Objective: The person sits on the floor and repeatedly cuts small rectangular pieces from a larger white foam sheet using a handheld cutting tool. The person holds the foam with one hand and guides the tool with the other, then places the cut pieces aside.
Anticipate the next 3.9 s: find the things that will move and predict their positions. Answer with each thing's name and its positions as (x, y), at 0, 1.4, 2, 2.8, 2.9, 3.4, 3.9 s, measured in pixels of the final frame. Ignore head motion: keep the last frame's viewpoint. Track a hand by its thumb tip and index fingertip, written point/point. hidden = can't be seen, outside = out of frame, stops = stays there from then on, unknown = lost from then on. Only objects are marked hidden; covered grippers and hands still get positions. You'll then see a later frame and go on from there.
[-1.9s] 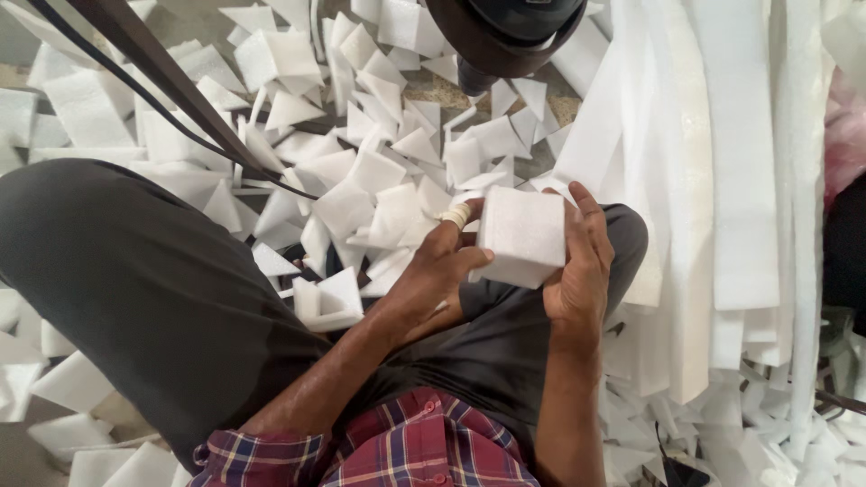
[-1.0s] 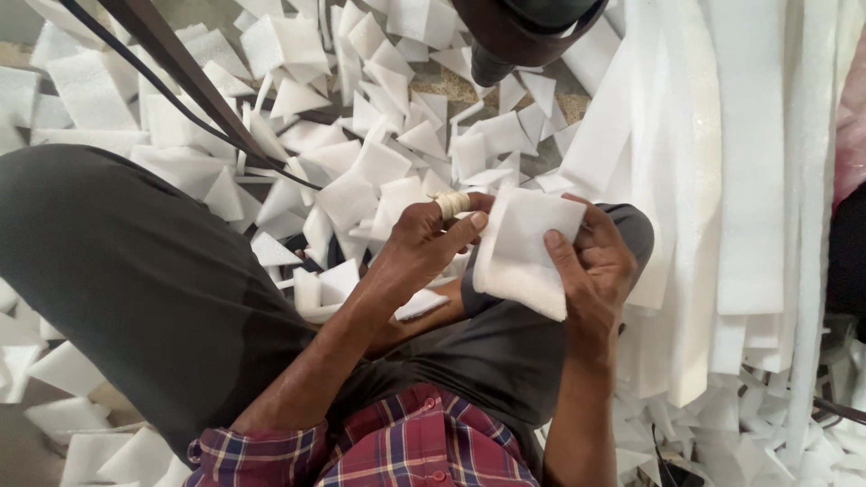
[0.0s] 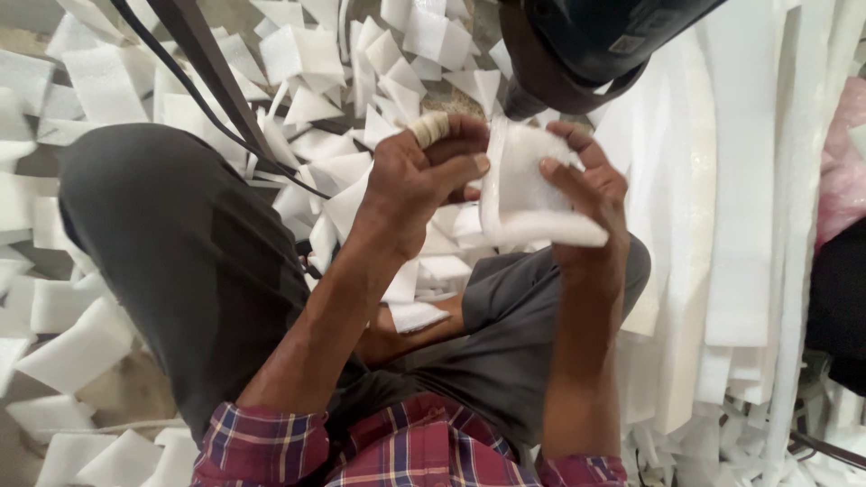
white foam corner cap: (532, 187) (522, 236) (500, 243) (519, 257) (525, 249) (493, 185) (477, 114)
left hand: (482, 163)/(482, 134) (466, 202)/(475, 194) (469, 176)/(468, 174) (472, 224)/(491, 224) (477, 233)/(494, 223) (475, 227)/(461, 164) (468, 167)/(443, 88)
right hand: (548, 166)/(554, 125) (543, 211)/(570, 180) (521, 211)/(542, 181) (562, 244)/(577, 199) (567, 244)/(587, 197) (492, 272)/(545, 137) (483, 188)/(536, 67)

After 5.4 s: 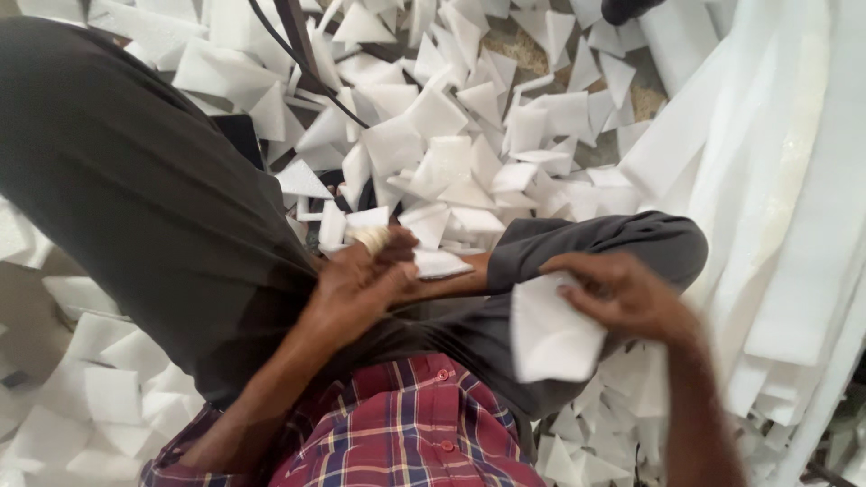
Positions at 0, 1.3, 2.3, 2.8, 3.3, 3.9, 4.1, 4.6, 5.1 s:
folded white foam corner piece: hidden (506, 171) (536, 181) (557, 165) (562, 158) (522, 211) (525, 217) stops
angled white foam piece: hidden (366, 186) (435, 168) (460, 168) (485, 199) hidden hidden hidden hidden
small white foam square: hidden hidden hidden hidden (425, 178) (468, 192) (481, 209) (489, 207) (496, 207)
left hand: (406, 273)/(408, 244) (371, 208)/(360, 198) (421, 174)/(410, 140) (442, 168)/(423, 148) (425, 213)/(427, 209) (477, 189)/(463, 176) (488, 210)/(490, 174) (491, 221)/(498, 173) (490, 223)/(495, 173)
right hand: (564, 293)/(547, 269) (511, 167)/(498, 159) (548, 161)/(552, 135) (578, 152)/(591, 132) (576, 159)/(595, 132) (531, 214)/(560, 179) (539, 210)/(562, 178) (539, 212)/(562, 185) (543, 211)/(568, 183)

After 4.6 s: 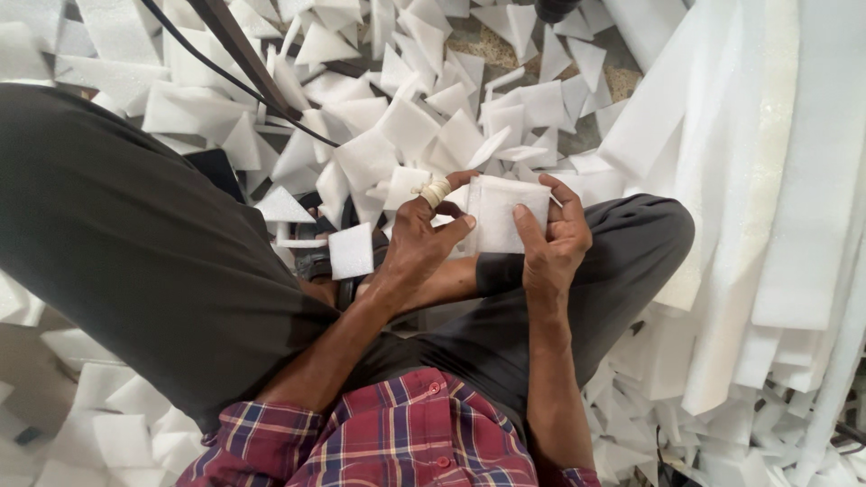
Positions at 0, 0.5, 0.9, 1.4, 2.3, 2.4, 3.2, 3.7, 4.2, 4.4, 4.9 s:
folded white foam corner piece: (510, 214) (512, 213) (512, 216) (507, 218) (571, 94) (588, 61) (593, 216) (604, 229) (606, 236) (604, 239) (599, 229)
small white foam square: (468, 210) (475, 209) (474, 208) (472, 210) (522, 84) (534, 48) (556, 205) (565, 211) (563, 213) (557, 216) (549, 194)
left hand: (471, 224)/(472, 174) (471, 225)/(470, 175) (482, 238)/(475, 175) (454, 216)/(461, 171) (428, 67)/(511, 24) (443, 23)/outside (529, 227)/(543, 150) (505, 232)/(562, 157) (488, 215)/(559, 153) (493, 201)/(558, 154) (545, 223)/(543, 170)
right hand: (519, 208)/(539, 178) (523, 207)/(545, 175) (522, 211)/(548, 173) (514, 212)/(535, 181) (584, 87)/(613, 50) (605, 43)/outside (600, 211)/(622, 179) (641, 239)/(667, 192) (635, 260)/(646, 227) (632, 263)/(673, 212) (599, 298)/(608, 265)

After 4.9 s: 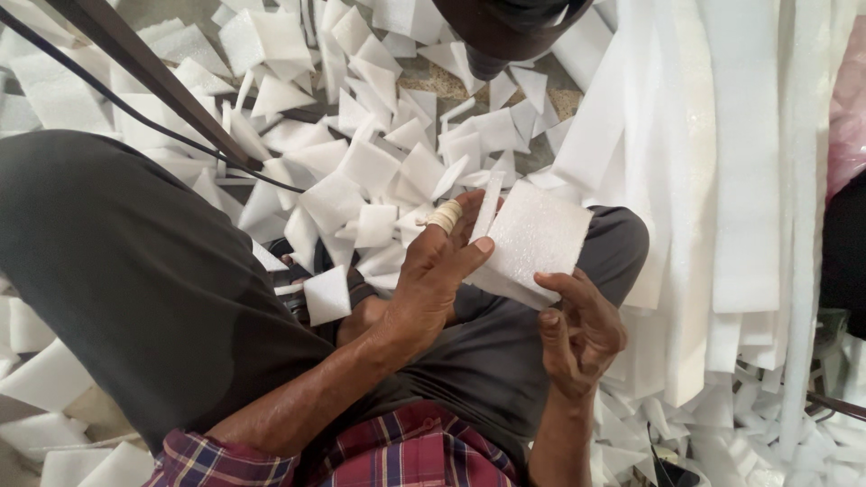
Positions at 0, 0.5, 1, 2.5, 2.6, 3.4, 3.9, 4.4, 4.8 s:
folded white foam corner piece: (536, 243) (539, 251) (524, 244) (498, 198) (498, 215) (500, 266) (446, 152) (498, 211) (496, 254)
left hand: (486, 244)/(480, 195) (494, 259)/(493, 194) (486, 255)/(485, 192) (489, 226)/(455, 144) (488, 248)/(456, 162) (470, 221)/(490, 233) (373, 168)/(391, 148) (438, 215)/(458, 193) (429, 224)/(449, 210)
right hand: (545, 307)/(550, 276) (548, 271)/(586, 209) (534, 259)/(557, 203) (509, 172)/(508, 148) (512, 195)/(507, 172) (537, 227)/(537, 193) (505, 154)/(526, 111) (555, 235)/(566, 201) (539, 262)/(546, 234)

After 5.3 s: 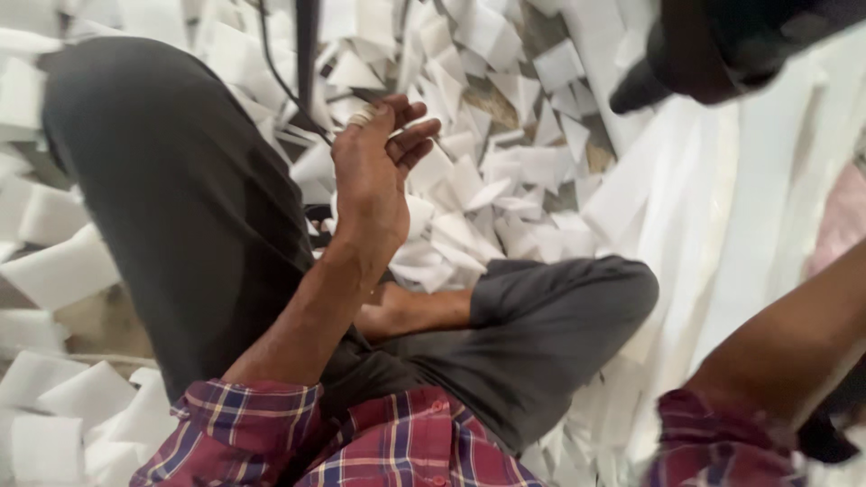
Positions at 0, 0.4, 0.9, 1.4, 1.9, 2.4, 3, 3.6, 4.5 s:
folded white foam corner piece: hidden hidden (502, 212) (581, 203) (591, 198) (588, 203) (609, 210) (595, 213) (584, 215)
flat white foam square: hidden hidden hidden hidden hidden hidden (530, 190) (511, 178) (460, 194)
left hand: (379, 108)/(405, 101) (312, 85)/(342, 80) (395, 108)/(410, 115) (426, 170)/(404, 155) (390, 194)/(385, 186) (468, 239)/(468, 226) (512, 212)/(520, 175) (492, 200)/(487, 159) (445, 208)/(437, 199)
right hand: (602, 209)/(600, 196) (451, 164)/(474, 130) (528, 211)/(525, 200) (597, 215)/(588, 213) (605, 215)/(601, 211) (603, 220)/(605, 214) (624, 226)/(627, 218) (607, 225)/(632, 203) (596, 228)/(621, 205)

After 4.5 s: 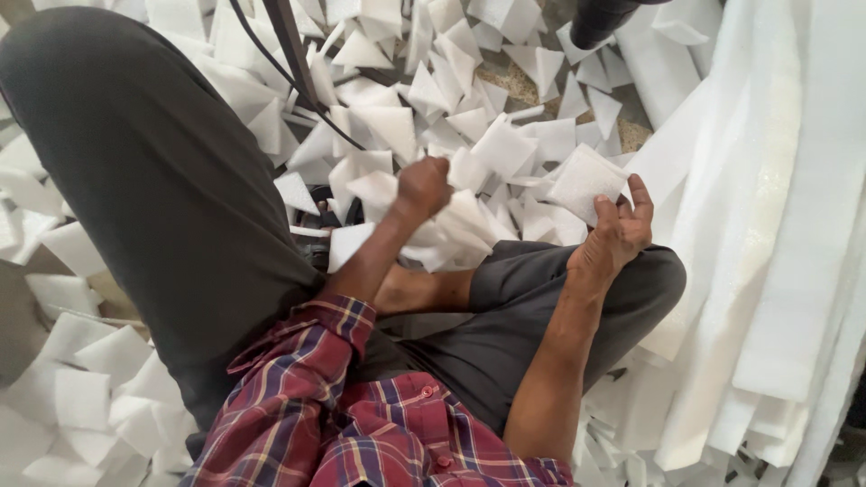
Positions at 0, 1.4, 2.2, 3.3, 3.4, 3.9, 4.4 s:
folded white foam corner piece: (587, 185) (567, 191) (525, 193) (447, 248) (435, 241) (402, 210) (393, 228)
flat white foam square: (465, 170) (520, 183) (501, 168) (403, 212) (384, 214) (359, 200) hidden
left hand: (449, 185)/(441, 176) (521, 194)/(533, 171) (505, 181)/(507, 158) (393, 249)/(395, 210) (378, 235)/(379, 195) (382, 222)/(383, 183) (383, 250)/(387, 207)
right hand: (598, 198)/(632, 174) (580, 201)/(605, 182) (554, 173)/(553, 167) (472, 211)/(466, 203) (462, 206)/(455, 193) (428, 238)/(437, 189) (401, 250)/(408, 208)

